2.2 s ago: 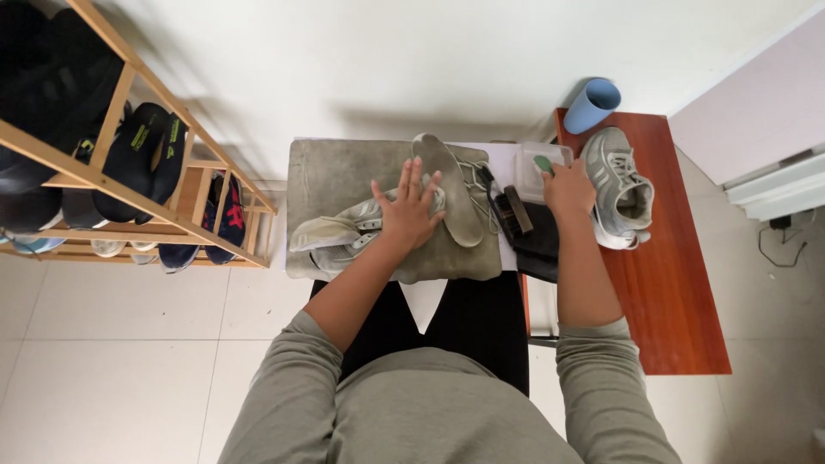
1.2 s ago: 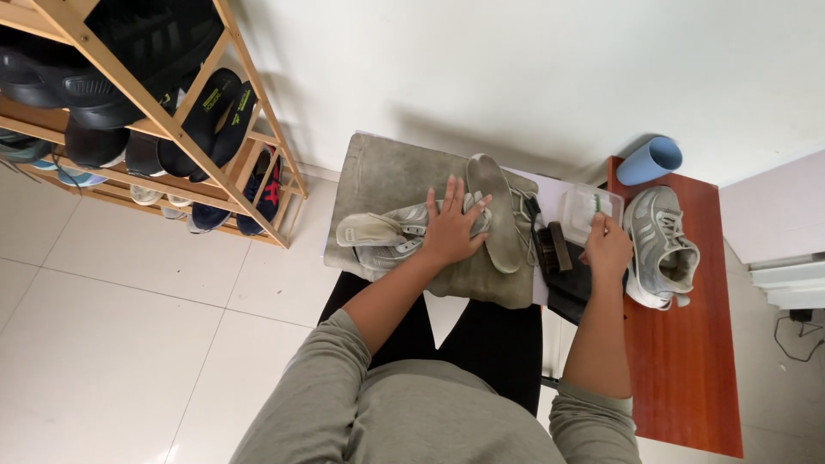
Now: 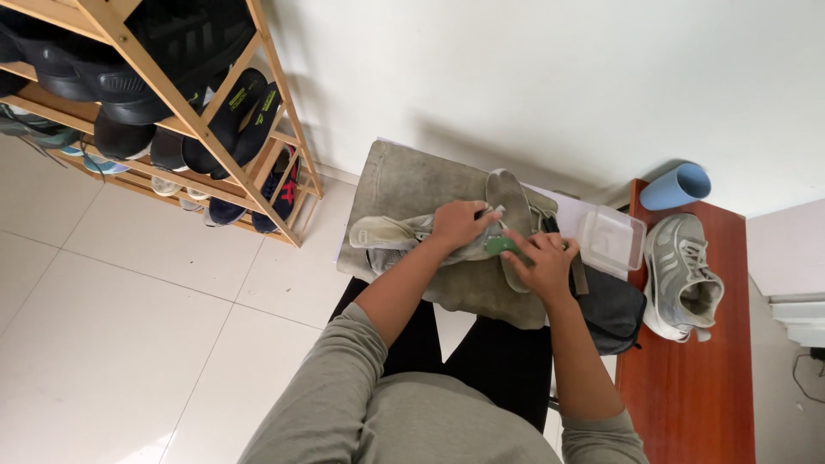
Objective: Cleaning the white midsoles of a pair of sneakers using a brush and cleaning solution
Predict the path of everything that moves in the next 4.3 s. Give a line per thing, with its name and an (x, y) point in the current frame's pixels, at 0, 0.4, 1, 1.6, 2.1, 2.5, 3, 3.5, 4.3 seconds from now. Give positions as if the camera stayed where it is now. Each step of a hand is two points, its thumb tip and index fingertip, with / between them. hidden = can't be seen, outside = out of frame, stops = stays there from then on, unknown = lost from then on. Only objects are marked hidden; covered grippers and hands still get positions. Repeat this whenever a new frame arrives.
green scrub brush: (501, 245) (513, 241) (505, 228) (506, 227) (494, 237) (508, 230) (495, 237) (492, 239) (509, 227)
right hand: (507, 248)/(513, 232) (500, 251)/(518, 237) (494, 241)/(514, 232) (493, 239)/(513, 235) (485, 249)/(507, 244) (495, 241)/(516, 237) (484, 249)/(505, 242) (484, 245)/(513, 246) (491, 238)/(520, 252)

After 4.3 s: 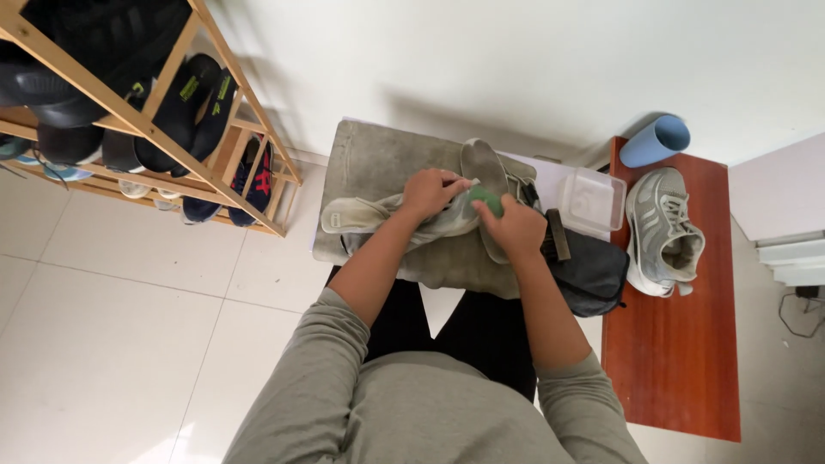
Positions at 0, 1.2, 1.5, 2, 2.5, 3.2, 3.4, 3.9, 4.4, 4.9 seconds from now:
green scrub brush: (486, 200) (476, 229) (470, 232) (470, 234) (482, 226) (481, 215) (449, 238) (472, 210) (467, 216) (459, 226)
right hand: (468, 213)/(500, 224) (460, 236)/(489, 250) (458, 237)/(488, 249) (463, 239)/(490, 250) (465, 237)/(493, 250) (467, 227)/(498, 240) (445, 244)/(477, 252) (461, 223)/(493, 230) (454, 229)/(486, 231) (452, 231)/(483, 238)

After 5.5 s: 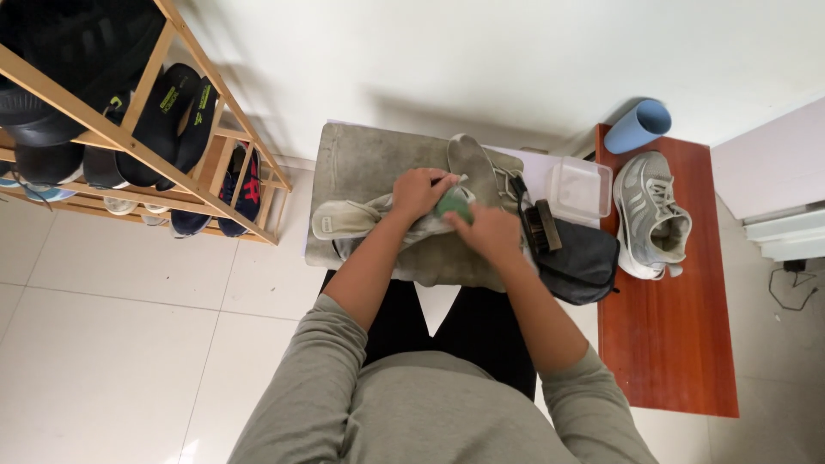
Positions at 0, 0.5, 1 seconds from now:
right hand: (444, 217)/(474, 225) (437, 227)/(466, 237) (441, 227)/(467, 240)

